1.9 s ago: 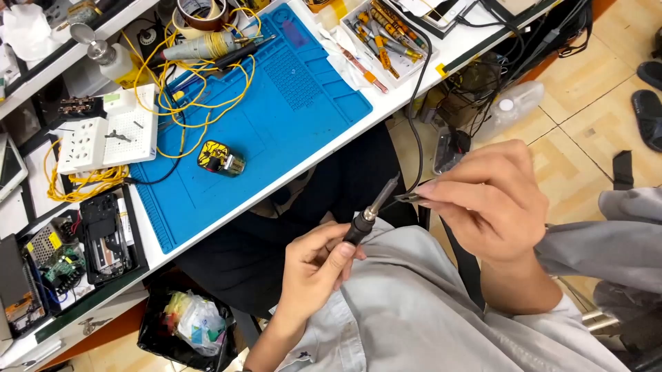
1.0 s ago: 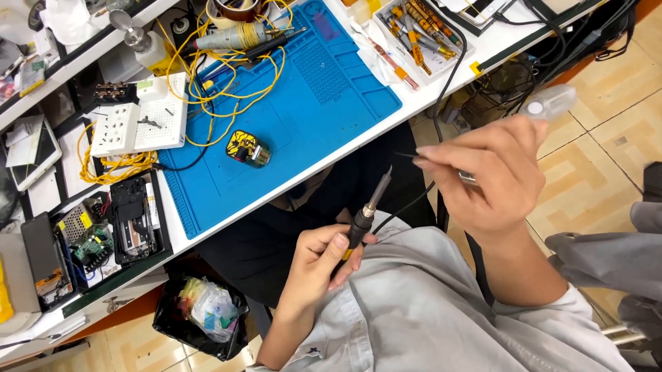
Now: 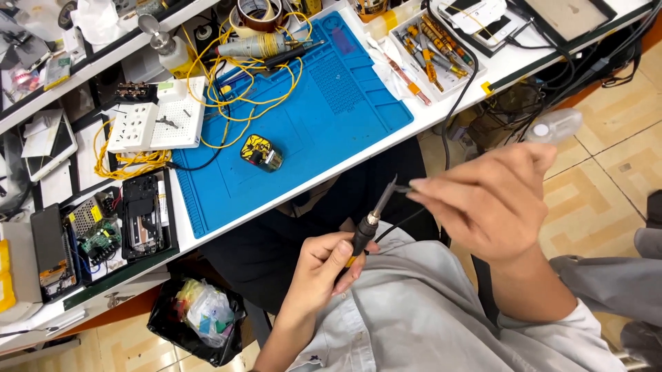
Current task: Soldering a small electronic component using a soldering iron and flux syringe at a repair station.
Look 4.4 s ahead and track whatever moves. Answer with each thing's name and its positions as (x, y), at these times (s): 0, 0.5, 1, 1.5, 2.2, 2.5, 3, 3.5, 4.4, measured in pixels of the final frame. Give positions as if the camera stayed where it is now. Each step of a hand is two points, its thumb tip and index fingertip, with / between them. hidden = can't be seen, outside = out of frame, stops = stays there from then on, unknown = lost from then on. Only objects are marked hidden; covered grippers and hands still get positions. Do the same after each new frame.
black and yellow soldering iron: (365, 230) (361, 228) (359, 223) (358, 220) (355, 219) (352, 218) (353, 217) (351, 215) (346, 213)
double-edge razor blade: (404, 189) (392, 185) (388, 178) (388, 167) (380, 171) (389, 161) (390, 155) (389, 157) (410, 173)
left hand: (349, 242)/(377, 252) (348, 243)/(367, 239) (349, 243)/(355, 235) (353, 242)/(352, 231) (355, 242)/(348, 234) (357, 240)/(347, 229) (358, 238)/(345, 229) (358, 236)/(340, 228) (332, 225)/(335, 225)
right hand: (411, 187)/(421, 186) (406, 180)/(409, 185) (395, 176)/(404, 179) (391, 168)/(402, 167) (387, 170)/(396, 173) (395, 160)/(403, 165) (397, 157)/(404, 161) (396, 156)/(402, 163) (422, 171)/(427, 177)

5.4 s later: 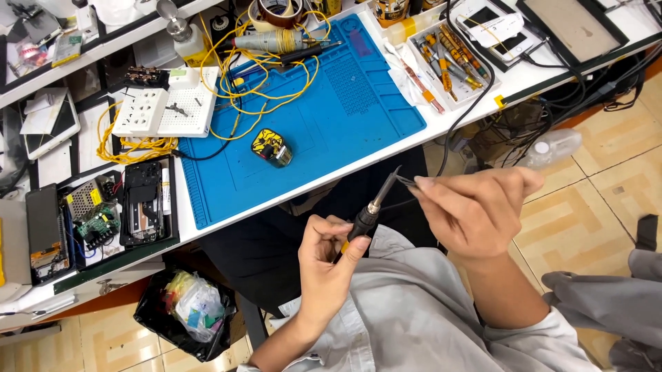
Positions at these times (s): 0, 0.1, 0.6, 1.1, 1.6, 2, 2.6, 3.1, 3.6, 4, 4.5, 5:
double-edge razor blade: (408, 182) (408, 166) (411, 160) (406, 167) (410, 163) (399, 167) (412, 157) (417, 159) (410, 156) (401, 164) (404, 159) (404, 156)
left hand: (365, 240)/(345, 235) (366, 240)/(346, 235) (366, 238)/(346, 234) (368, 238)/(345, 240) (366, 239)/(346, 236) (365, 239)/(348, 235) (357, 230)/(358, 235) (352, 228)/(366, 246) (353, 226)/(374, 241) (354, 227)/(374, 243) (354, 227)/(380, 241) (357, 231)/(358, 236)
right hand: (419, 185)/(422, 185) (417, 165)/(425, 172) (419, 156)/(426, 165) (411, 166)/(421, 170) (418, 162)/(426, 167) (405, 168)/(412, 169) (419, 156)/(426, 159) (422, 157)/(433, 159) (416, 157)/(423, 154) (403, 165)/(411, 161) (411, 158)/(423, 159) (415, 155)/(423, 156)

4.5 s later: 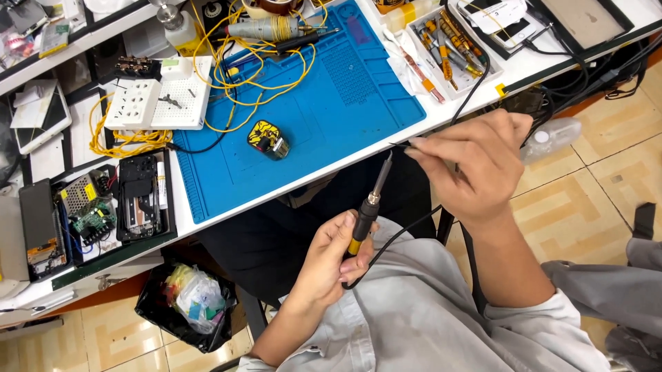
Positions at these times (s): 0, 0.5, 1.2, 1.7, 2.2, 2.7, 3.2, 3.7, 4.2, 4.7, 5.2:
black and yellow soldering iron: (367, 213) (366, 206) (364, 208) (368, 211) (367, 209) (368, 207) (368, 210) (366, 200) (340, 188) (312, 192) (305, 207)
double-edge razor blade: (401, 146) (402, 143) (396, 138) (396, 144) (398, 144) (399, 153) (388, 161) (395, 125) (387, 142) (369, 148) (314, 158)
left hand: (351, 216)/(377, 229) (354, 220)/(355, 225) (372, 229)/(345, 225) (363, 229)/(352, 227) (356, 223)/(354, 229) (357, 219)/(357, 225) (361, 223)/(356, 230) (366, 219)/(376, 209) (337, 200)/(354, 182) (309, 205)/(316, 205) (293, 213)/(329, 223)
right hand: (408, 145)/(421, 146) (413, 142)/(420, 143) (406, 133)/(415, 146) (407, 142)/(413, 145) (408, 141)/(416, 143) (409, 156)/(414, 151) (402, 159)/(406, 160) (412, 121)/(418, 125) (408, 135)/(419, 136) (390, 139)/(402, 145) (337, 156)/(347, 153)

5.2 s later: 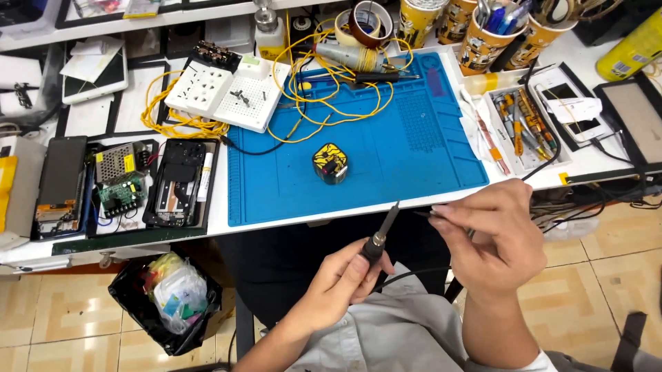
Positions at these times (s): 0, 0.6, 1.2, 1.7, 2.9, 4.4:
black and yellow soldering iron: (372, 250) (378, 272) (366, 251) (335, 224) (414, 211) (388, 223)
double-edge razor blade: (424, 214) (417, 238) (446, 148) (387, 92) (357, 100) (357, 100)
left hand: (364, 255)/(390, 272) (365, 273)/(397, 301) (360, 254)/(384, 271) (335, 230)/(352, 232) (419, 225)/(424, 226) (399, 237)/(399, 234)
right hand: (431, 212)/(444, 213) (428, 232)/(432, 233) (457, 149)/(466, 155) (394, 87)/(390, 86) (378, 304)/(372, 268) (390, 285)/(412, 223)

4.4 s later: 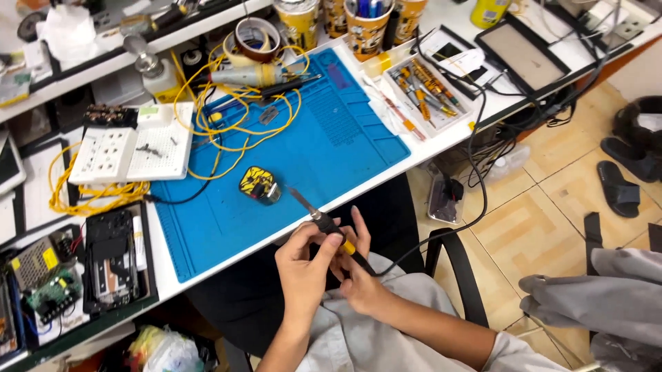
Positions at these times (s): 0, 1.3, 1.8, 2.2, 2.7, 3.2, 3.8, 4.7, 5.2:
black and yellow soldering iron: (327, 224) (337, 167) (334, 171) (333, 162) (333, 165) stops
flux syringe with needle: hidden hidden hidden hidden (403, 54) (325, 69) (327, 84) stops
left hand: (338, 234)/(338, 231) (343, 173)/(347, 172) (342, 172)/(347, 169) (337, 165)/(341, 164) (336, 173)/(337, 168) stops
right hand: (345, 282)/(354, 214) outside unknown

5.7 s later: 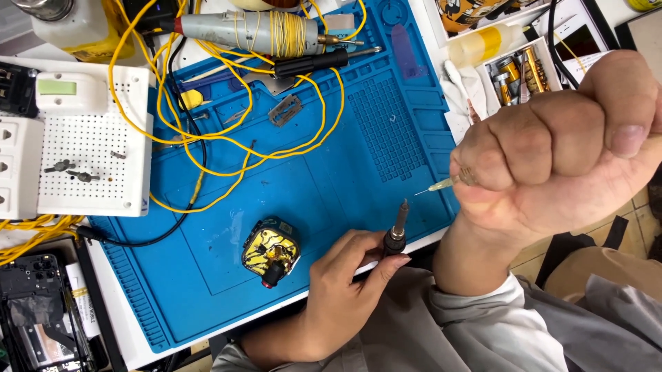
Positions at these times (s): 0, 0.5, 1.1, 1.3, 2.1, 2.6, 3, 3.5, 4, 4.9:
flux syringe with needle: (467, 177) (499, 151) (462, 164) (464, 176) (464, 183) (465, 183) (457, 188) (454, 184) (455, 185) (491, 158)
right hand: (657, 91)/(619, 149) outside/(619, 128) outside/(575, 148) outside/(586, 162) (648, 142)/(592, 184) (656, 131)/(593, 182) (625, 135)/(584, 179) (652, 119)/(580, 174) (659, 115)/(581, 173) (624, 106)/(611, 142)

